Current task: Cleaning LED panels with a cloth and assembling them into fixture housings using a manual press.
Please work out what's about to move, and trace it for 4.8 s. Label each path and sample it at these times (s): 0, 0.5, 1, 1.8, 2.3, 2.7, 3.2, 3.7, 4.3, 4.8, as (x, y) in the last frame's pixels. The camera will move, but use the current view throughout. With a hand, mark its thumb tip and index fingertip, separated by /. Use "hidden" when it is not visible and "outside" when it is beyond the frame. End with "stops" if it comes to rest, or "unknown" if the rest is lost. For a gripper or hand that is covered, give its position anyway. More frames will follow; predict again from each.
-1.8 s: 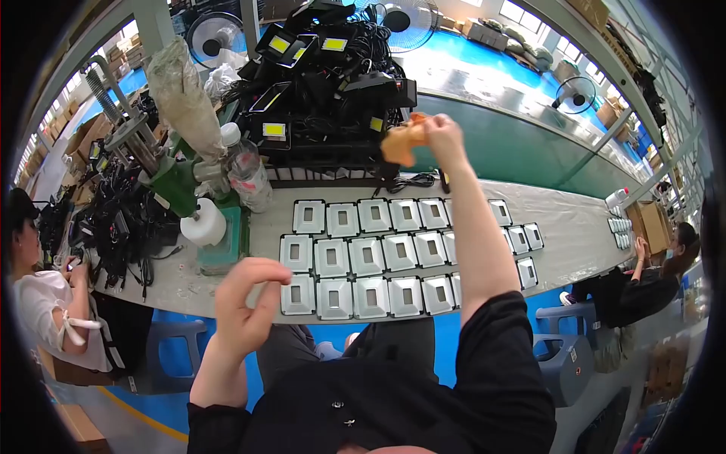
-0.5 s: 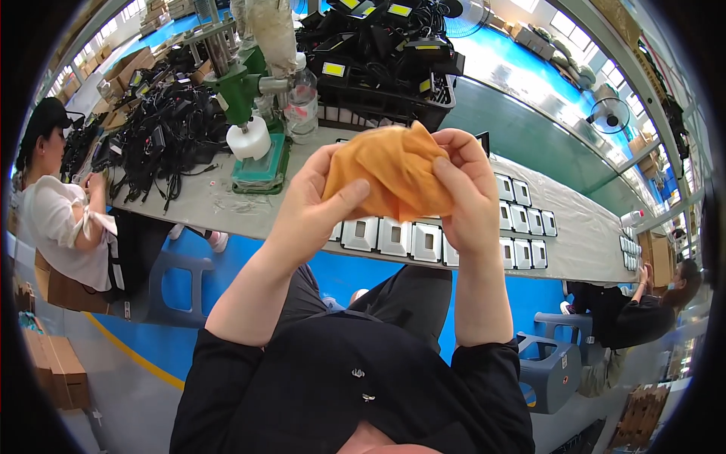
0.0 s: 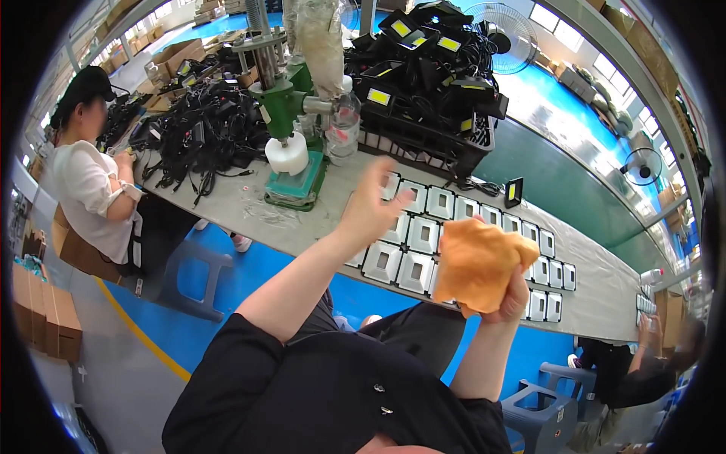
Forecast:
orange cleaning cloth: (479, 264) (503, 318) (504, 272) (522, 325) (544, 352) (556, 374) (548, 368) (545, 385) (551, 393) (578, 327)
clear plastic bottle: (344, 121) (337, 114) (457, 195) (526, 252) (540, 284) (374, 147) (337, 125) (351, 136) stops
black LED housing with cable: (514, 192) (514, 192) (514, 192) (514, 192) (514, 192) (514, 192) (514, 192) (514, 192) (560, 157) (575, 294)
left hand: (407, 193)/(390, 163) (353, 136)/(323, 113) (419, 196)/(456, 172) (491, 237)/(539, 240) (506, 273)/(536, 253) (376, 168)/(360, 130) (343, 145)/(315, 124) (492, 187)/(518, 164) (548, 168)/(552, 129) (543, 308)/(586, 254)
right hand: (519, 266)/(494, 223) (544, 305)/(525, 290) (517, 264)/(511, 253) (539, 317)/(535, 303) (561, 349)/(564, 329) (574, 371)/(574, 360) (568, 364)/(570, 352) (564, 384)/(567, 373) (567, 395)/(571, 382) (557, 329)/(583, 320)

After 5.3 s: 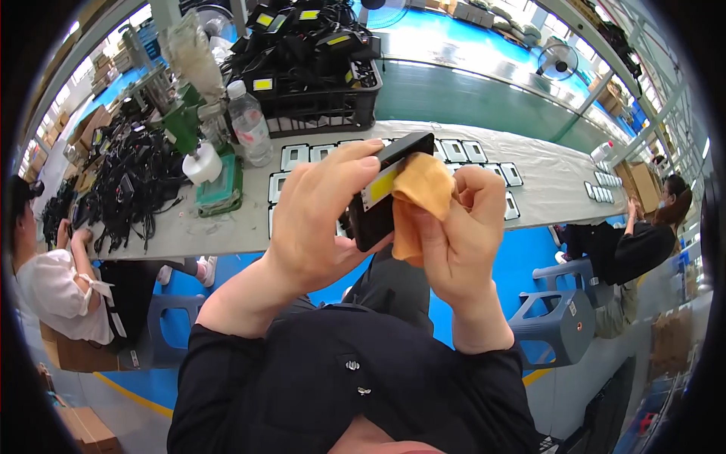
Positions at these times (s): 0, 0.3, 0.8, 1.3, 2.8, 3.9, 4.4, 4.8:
orange cleaning cloth: (420, 199) (393, 232) (369, 234) (296, 255) (343, 181) (292, 180) stops
black LED housing with cable: (386, 187) (354, 212) (325, 223) (286, 221) (323, 186) (261, 231) stops
white reflector cover panel: (273, 219) (273, 219) (273, 219) (273, 219) (291, 221) (246, 235) (256, 247) (255, 245)
left hand: (397, 217)/(371, 158) (372, 252)/(334, 183) (338, 266)/(309, 177) (295, 255)/(270, 173) (290, 243)/(277, 208) (252, 254)/(228, 201) (254, 255)/(239, 208) (258, 251)/(249, 214)
right hand: (412, 212)/(425, 207) (390, 254)/(403, 244) (377, 254)/(378, 243) (319, 267)/(318, 258) (328, 188)/(319, 162) (268, 231)/(271, 219) (268, 235)/(270, 222) (261, 233)/(267, 220)

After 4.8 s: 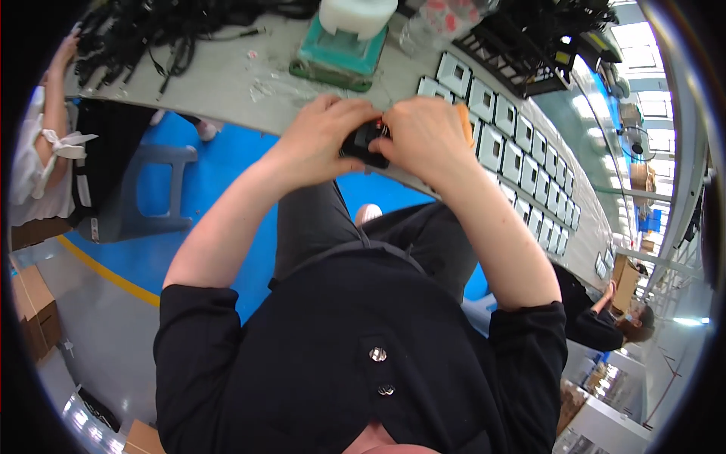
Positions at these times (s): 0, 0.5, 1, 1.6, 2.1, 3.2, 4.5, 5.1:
orange cleaning cloth: (464, 123) (435, 212) (382, 121) (462, 102) (606, 20) (622, 85) (625, 222) (584, 174)
black LED housing with cable: (366, 142) (336, 90) (340, 58) (333, 53) (339, 47) outside hidden hidden
black LED housing with cable: hidden hidden hidden hidden hidden hidden (605, 148) (564, 181)
white reflector cover panel: (361, 157) (332, 105) (337, 68) (332, 56) (338, 52) outside hidden hidden
left hand: (358, 165)/(377, 113) (316, 121)/(322, 36) (329, 88)/(319, 10) (315, 60)/outside (316, 64)/outside (174, 41)/outside (585, 241)/(673, 94) (544, 268)/(554, 100)
right hand: (380, 146)/(398, 135) (371, 148)/(370, 130) (350, 79)/(368, 55) (453, 37)/(484, 14) unknown

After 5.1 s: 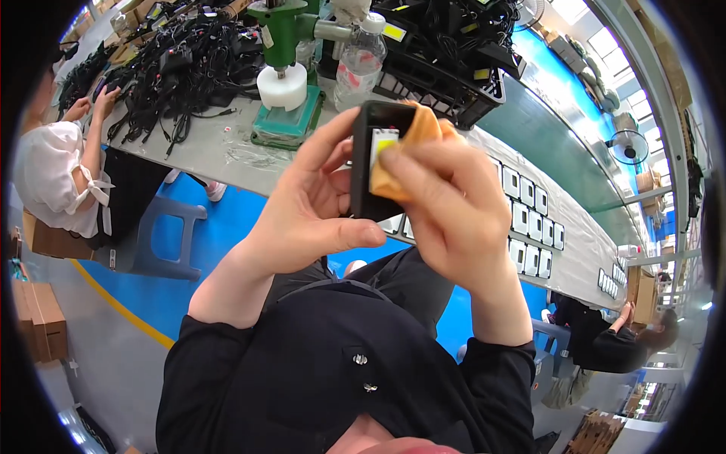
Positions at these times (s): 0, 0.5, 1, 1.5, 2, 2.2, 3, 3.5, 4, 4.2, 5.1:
orange cleaning cloth: (411, 148) (426, 181) (370, 214) (389, 193) (368, 231) (436, 198) (484, 253) (409, 311) (463, 319) (461, 298) (446, 203)
black LED housing with cable: (380, 159) (390, 185) (375, 176) (375, 191) (351, 175) (367, 182) (364, 195) (405, 239) (446, 245) (415, 230) (363, 204)
white reflector cover panel: (389, 224) hidden hidden hidden hidden hidden hidden hidden (386, 208) (389, 208) (351, 206)
left hand: (383, 239)/(363, 104) (383, 265)/(380, 131) (373, 265)/(373, 132) (366, 269)/(373, 140) (342, 267)/(344, 135) (343, 269)/(343, 140) (339, 280)/(332, 125) (383, 302)/(382, 180) (370, 233)/(385, 192) (366, 228)/(374, 202) (353, 226)/(357, 158)
right hand: (403, 197)/(394, 161) (420, 211)/(417, 175) (386, 236)/(378, 213) (391, 212)/(395, 184) (382, 229)/(379, 203) (423, 201)/(433, 173) (513, 213)/(496, 190) (392, 277)/(386, 244) (447, 272)/(458, 266) (421, 256)/(440, 252) (396, 221)/(393, 219)

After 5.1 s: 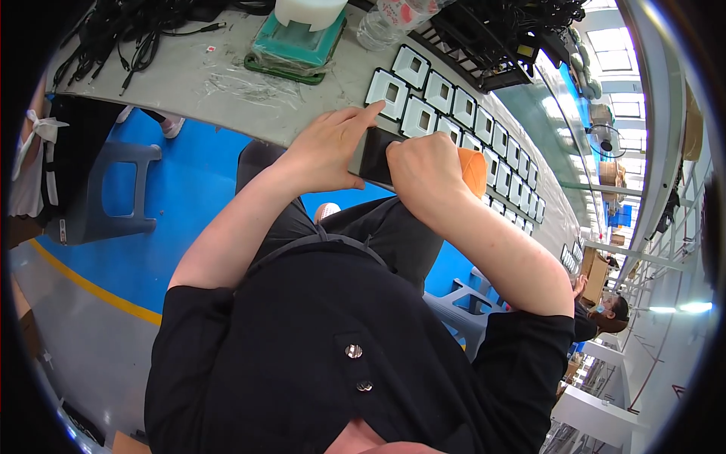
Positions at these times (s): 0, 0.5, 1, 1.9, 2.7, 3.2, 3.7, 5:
orange cleaning cloth: (473, 173) (461, 171) (345, 132) outside (549, 77) (577, 39) hidden (518, 150)
black LED housing with cable: (379, 157) (373, 157) (291, 57) (305, 36) (283, 41) hidden hidden hidden
black LED housing with cable: hidden hidden hidden hidden hidden outside hidden (498, 154)
white reflector cover panel: (361, 155) (326, 114) (287, 71) (302, 42) (278, 50) hidden hidden hidden
left hand: (361, 179)/(383, 102) (371, 175)/(387, 133) (274, 90)/(274, 12) (286, 52)/outside (271, 61)/outside unknown
right hand: (415, 180)/(411, 177) (399, 175)/(397, 170) (312, 85)/(319, 60) unknown

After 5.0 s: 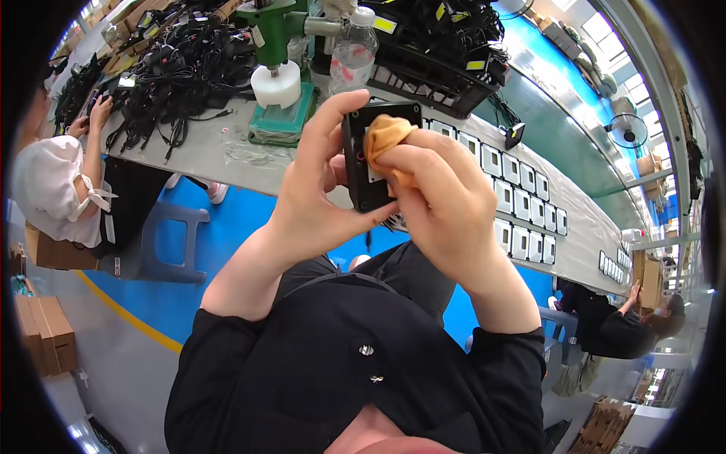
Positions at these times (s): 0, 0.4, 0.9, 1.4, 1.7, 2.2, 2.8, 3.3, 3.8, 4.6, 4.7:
orange cleaning cloth: (388, 145) (360, 185) (450, 251) (435, 276) (427, 255) (411, 217) (461, 267) (378, 193) (358, 195) (365, 211) (365, 213)
black LED housing with cable: (377, 155) (370, 159) (383, 194) (412, 206) (422, 216) (406, 203) (426, 225) (351, 172) (335, 176) stops
white reflector cover panel: (362, 139) (362, 139) (362, 139) (362, 139) (362, 139) (362, 139) (361, 143) (332, 173) (318, 179) (334, 183) (335, 184)
left hand: (396, 210)/(361, 98) (385, 219)/(364, 122) (389, 253)/(368, 135) (409, 280)/(390, 132) (416, 283)/(403, 147) (405, 254)/(395, 162) (355, 171)/(366, 114) (337, 197)/(331, 137) (330, 203)/(316, 136) (335, 195)/(335, 158) (335, 195)/(334, 157)
right hand: (400, 177)/(392, 159) (389, 209)/(365, 186) (475, 257)/(467, 240) (418, 230)/(403, 197) (425, 236)/(414, 208) (420, 256)/(423, 245) (454, 241)/(460, 243) (371, 155)/(380, 180) (346, 160)/(358, 175) (351, 192)/(367, 186) (350, 193)/(368, 187)

